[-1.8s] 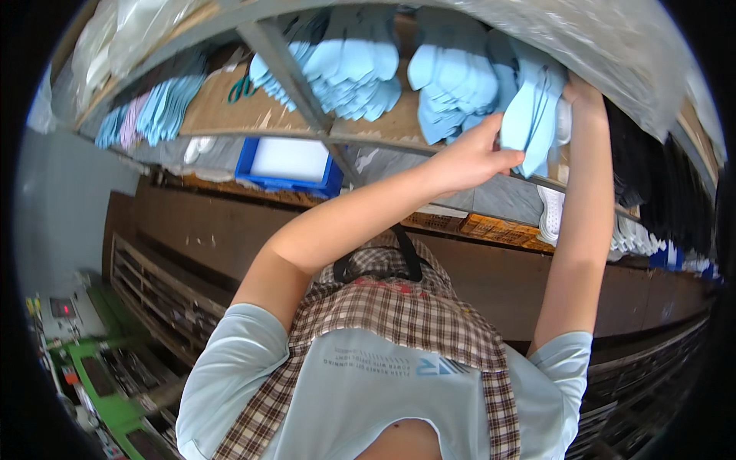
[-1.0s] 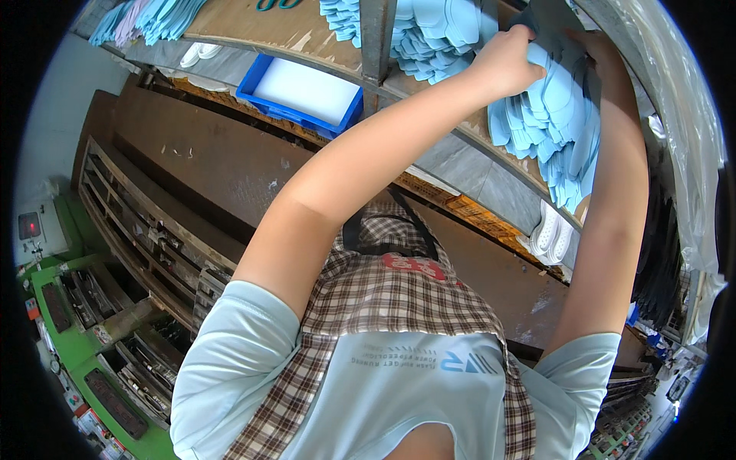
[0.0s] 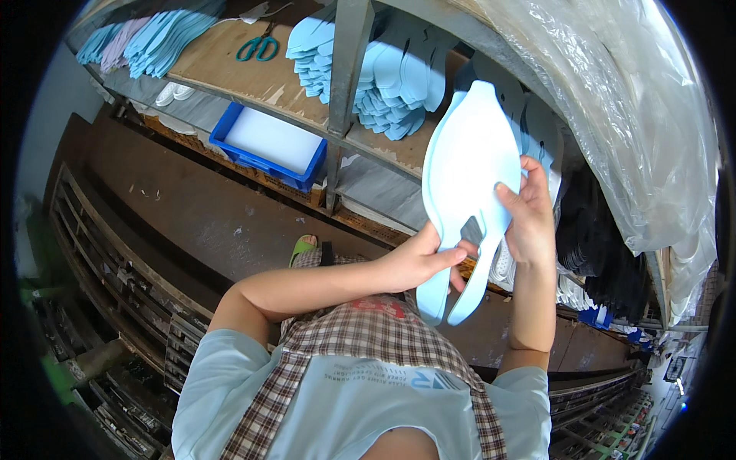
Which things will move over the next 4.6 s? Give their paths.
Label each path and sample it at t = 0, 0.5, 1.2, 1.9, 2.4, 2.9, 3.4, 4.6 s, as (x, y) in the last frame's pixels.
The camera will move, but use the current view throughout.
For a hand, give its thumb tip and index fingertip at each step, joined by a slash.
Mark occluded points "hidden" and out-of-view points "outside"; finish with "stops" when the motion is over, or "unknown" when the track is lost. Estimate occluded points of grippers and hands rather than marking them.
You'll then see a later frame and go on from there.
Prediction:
stack of light blue shoe upper pieces: (471, 178) (471, 188) (493, 78) (497, 119) (498, 174) (405, 163) (410, 182) (392, 191)
left hand: (464, 252)/(468, 220) (459, 262)/(464, 230) (392, 164)/(396, 144) (339, 155)/(345, 138) (380, 170)/(368, 97) (373, 230)/(374, 175) (372, 248)/(380, 190) (354, 237)/(359, 186)
right hand: (499, 184)/(512, 162) (496, 200)/(511, 176) (499, 50)/(500, 44) (515, 54)/(513, 51) (528, 105)/(502, 95) (423, 182)/(470, 148) (424, 216)/(473, 175) (387, 249)/(407, 256)

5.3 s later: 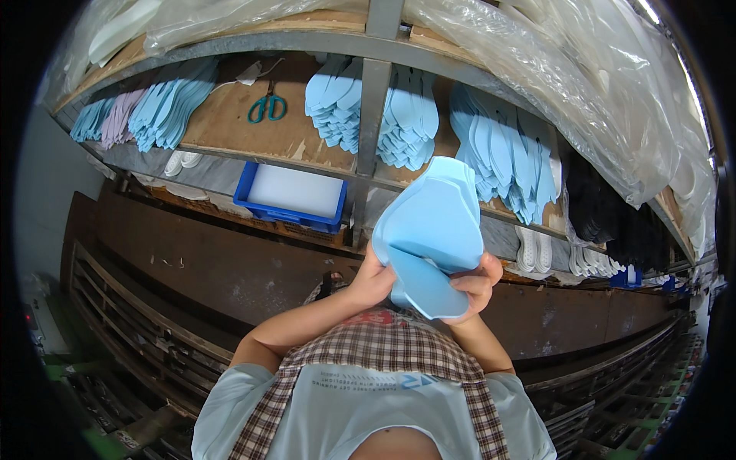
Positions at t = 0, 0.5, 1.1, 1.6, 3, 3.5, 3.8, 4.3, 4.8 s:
stack of light blue shoe upper pieces: (430, 230) (421, 231) (434, 207) (425, 211) (433, 219) (430, 217) (427, 218) stops
left hand: (407, 256)/(409, 225) (397, 249)/(424, 237) (405, 244)/(401, 213) (391, 240)/(394, 213) (402, 248)/(399, 220) (398, 248)/(396, 219) (399, 246)/(398, 218) (397, 241)/(397, 218) (404, 244)/(399, 218)
right hand: (429, 279)/(451, 281) (426, 280)/(444, 284) (461, 240)/(475, 222) (470, 244)/(480, 205) (464, 264)/(475, 270) (459, 269)/(479, 244) (451, 269)/(466, 276) (442, 277)/(457, 283) (435, 282)/(449, 286)

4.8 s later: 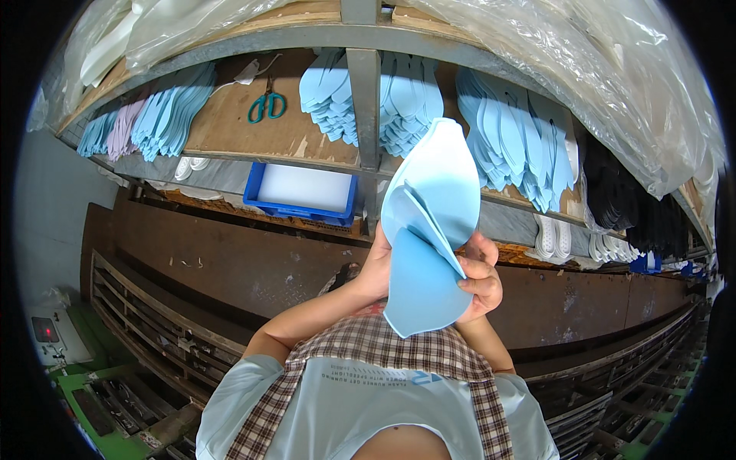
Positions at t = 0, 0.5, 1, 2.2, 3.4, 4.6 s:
stack of light blue shoe upper pieces: (431, 216) (441, 206) (430, 197) (183, 199) (181, 163) (202, 163)
light blue forked shoe upper piece: hidden hidden (491, 223) (243, 109) (219, 103) (219, 103)
left hand: (413, 240)/(408, 212) (408, 247)/(407, 212) (403, 248)/(400, 212) (175, 215)/(178, 206) (181, 187)/(188, 170) (195, 192)/(204, 176)
right hand: (443, 282)/(458, 286) (485, 272)/(491, 273) (494, 260)/(500, 212) (269, 100)/(270, 91) (189, 185)/(183, 178) (214, 153)/(215, 146)

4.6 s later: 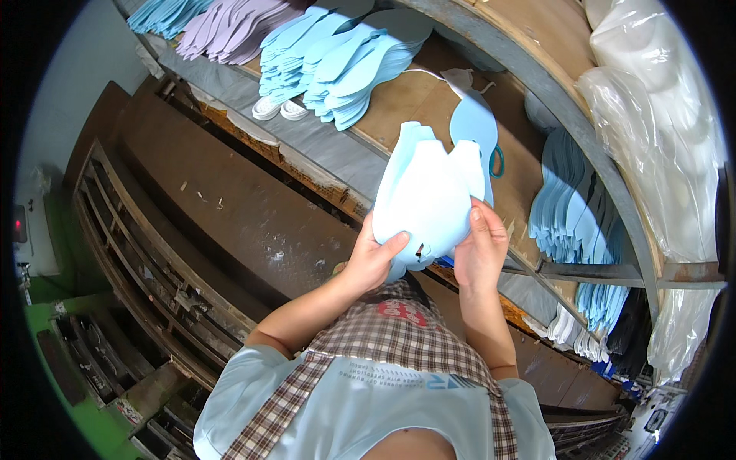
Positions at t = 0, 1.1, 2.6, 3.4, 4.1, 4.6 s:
stack of light blue shoe upper pieces: (425, 198) (381, 176) (420, 191) (449, 209) (449, 215) (340, 192)
light blue forked shoe upper piece: hidden (487, 184) (474, 143) stops
light blue forked shoe upper piece: hidden hidden hidden hidden (503, 180) (515, 160)
left hand: (405, 234)/(399, 200) (366, 200)/(359, 181) (407, 227)/(397, 184) (421, 249)/(422, 212) (421, 249)/(423, 221) (323, 225)/(316, 199)
right hand: (471, 213)/(468, 200) (515, 198)/(528, 179) (453, 242)/(453, 227) (500, 229)/(504, 212) (505, 218)/(501, 205) (542, 162)/(540, 149)

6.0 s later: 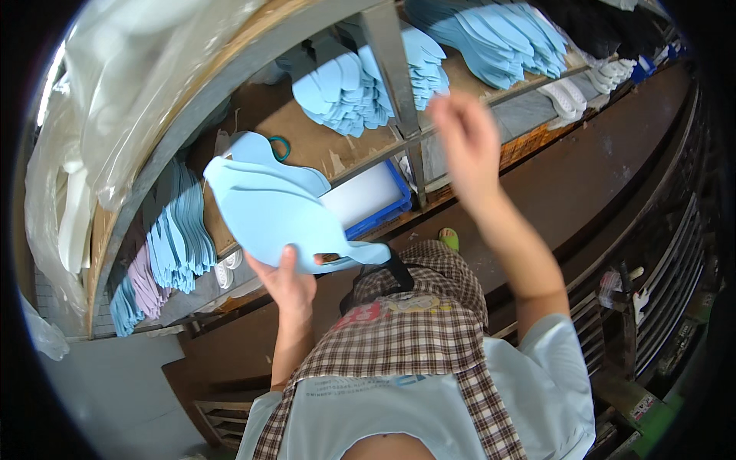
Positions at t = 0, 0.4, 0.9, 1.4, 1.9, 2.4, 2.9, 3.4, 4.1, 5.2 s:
stack of light blue shoe upper pieces: (279, 216) (272, 231) (288, 226) (299, 232) (294, 230) (330, 206) (295, 233) (278, 243) (263, 258) (321, 251)
stack of light blue shoe upper pieces: hidden hidden hidden hidden (478, 89) (438, 167) hidden hidden hidden hidden
left hand: (288, 246)/(253, 226) (275, 256)/(238, 244) (296, 249)/(255, 239) (289, 262)/(256, 246) (279, 256)/(275, 236) (290, 257)/(320, 211) (301, 277)/(298, 246) (289, 284)/(285, 253) (275, 285)/(276, 261) (325, 298)/(317, 264)
right hand: (435, 117)/(432, 107) (362, 23)/(373, 15) (355, 28)/(360, 23) (368, 13)/(368, 14) (483, 31)/(467, 21) (486, 217)/(464, 161) (332, 267)/(323, 227) (323, 277)/(308, 220) (315, 277)/(297, 284) (351, 285)/(345, 249)

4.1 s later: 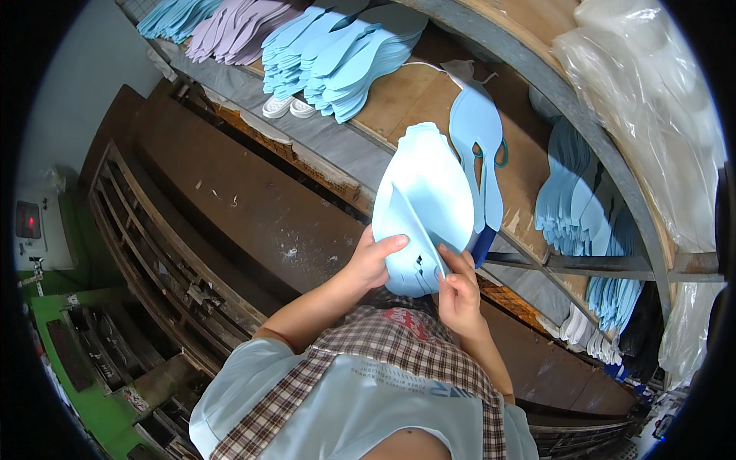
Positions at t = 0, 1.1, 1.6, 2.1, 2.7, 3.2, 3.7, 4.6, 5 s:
stack of light blue shoe upper pieces: (422, 207) (446, 254) (430, 217) (434, 211) (391, 209) (386, 207) (381, 200) (376, 189) (372, 195)
light blue forked shoe upper piece: (476, 132) (476, 132) (476, 132) (476, 132) (475, 135) (479, 120) (471, 121) (454, 129) hidden
light blue forked shoe upper piece: hidden hidden hidden hidden hidden hidden hidden (520, 203) (472, 142)
left hand: (403, 237)/(412, 213) (421, 293)/(429, 254) (409, 257)/(416, 228) (410, 245)/(411, 213) (374, 243)/(375, 217) (373, 244)/(374, 220) (369, 237)/(370, 212) (357, 221)/(368, 195) (358, 230)/(361, 203)
right hand: (439, 275)/(441, 276) (437, 301)/(456, 272) (423, 260)/(451, 215) (432, 248)/(450, 217) (486, 131)/(504, 130) (491, 115)/(498, 106) (489, 114)/(490, 102) (543, 190)/(533, 181) (479, 109)/(485, 97)

